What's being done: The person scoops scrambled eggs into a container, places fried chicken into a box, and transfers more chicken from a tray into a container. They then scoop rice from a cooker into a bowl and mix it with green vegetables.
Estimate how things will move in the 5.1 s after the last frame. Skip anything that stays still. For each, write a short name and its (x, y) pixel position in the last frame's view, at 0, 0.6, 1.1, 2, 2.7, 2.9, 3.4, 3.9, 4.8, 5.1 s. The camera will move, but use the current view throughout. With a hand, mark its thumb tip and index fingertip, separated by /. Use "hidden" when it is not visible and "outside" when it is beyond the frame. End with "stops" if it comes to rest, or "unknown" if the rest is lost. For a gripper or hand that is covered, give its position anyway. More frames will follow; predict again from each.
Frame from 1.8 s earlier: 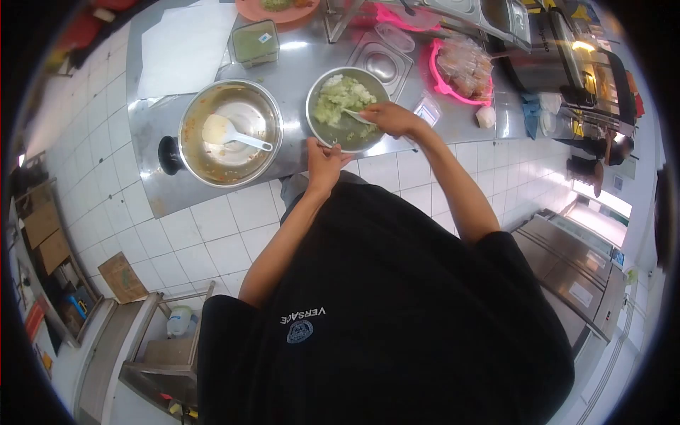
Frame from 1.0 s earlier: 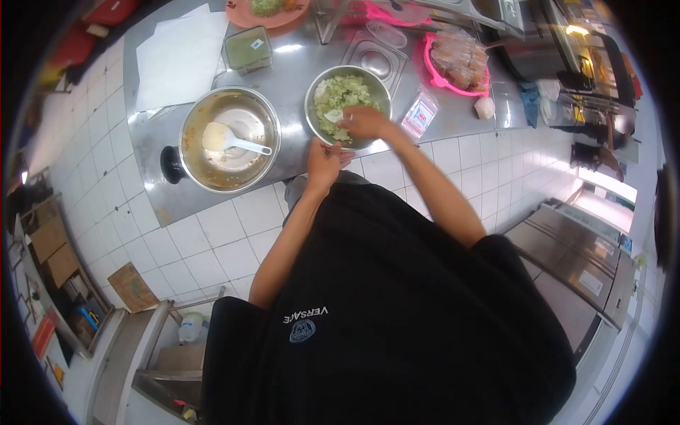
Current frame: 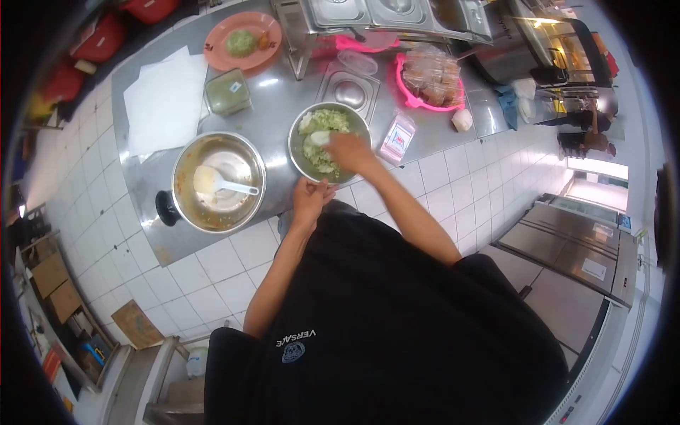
steel bowl of green rice: (329, 142) (297, 144) stops
white plastic rice paddle: (324, 139) (322, 166) hidden hidden (325, 144) (325, 142) (317, 143) stops
rectangular steel pan lid: (350, 92) (350, 92) (350, 93) (434, 109) (446, 3) (451, 10) (448, 16) stops
pink basket of wrapped food: (430, 80) (430, 80) (430, 80) (430, 80) (430, 80) (430, 80) (436, 81) (422, 83) (443, 53) (446, 55)
left hand: (326, 180)/(323, 181) (301, 182)/(300, 186) (354, 106)/(336, 102) (431, 89)/(403, 97) (408, 122)/(395, 118) (412, 127)/(400, 121) (419, 80)/(404, 78) (394, 87)/(391, 79) (421, 90)/(411, 81) (405, 130)/(396, 121)
right hand: (325, 153)/(328, 150) (351, 122)/(349, 122) (351, 100)/(377, 103) (444, 100)/(440, 94) (452, 1)/outside (449, 5)/outside (474, 73)/(472, 73) (458, 81)/(456, 83) (451, 54)/(451, 52) (452, 52)/(450, 51)

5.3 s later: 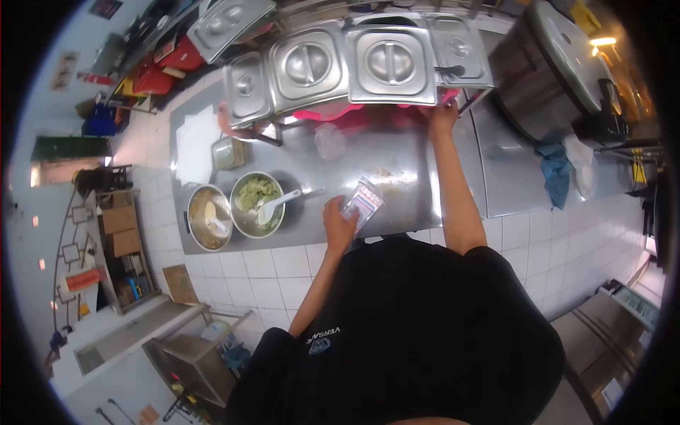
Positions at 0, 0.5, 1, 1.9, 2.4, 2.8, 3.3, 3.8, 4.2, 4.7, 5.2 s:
steel bowl of green rice: (257, 204) (257, 204) (257, 204) (263, 195) (265, 196) (265, 195) (267, 194) (267, 193) (268, 192) (264, 192) (270, 192)
white plastic rice paddle: (273, 206) (273, 206) (273, 206) (271, 202) (270, 212) (286, 215) (277, 188) (279, 179) (288, 200) (286, 186) (274, 207)
pink basket of wrapped food: (430, 101) (404, 100) stops
printed packet of plastic bags: (362, 204) (371, 194) (407, 124) (343, 137) stops
left hand: (355, 210)/(342, 196) (365, 217)/(353, 185) (336, 213)/(324, 198) (254, 224)/(251, 208) (256, 225)/(252, 208) (256, 223)/(253, 206) stops
right hand: (437, 97)/(445, 92) (383, 194)/(391, 191) (412, 126)/(429, 120) (263, 215)/(262, 203) (260, 220)/(267, 216) (271, 216)/(280, 214) (264, 199)/(271, 196) (267, 195)/(274, 192) (274, 211)/(281, 208) (275, 203)/(281, 196) (262, 215)/(272, 213)

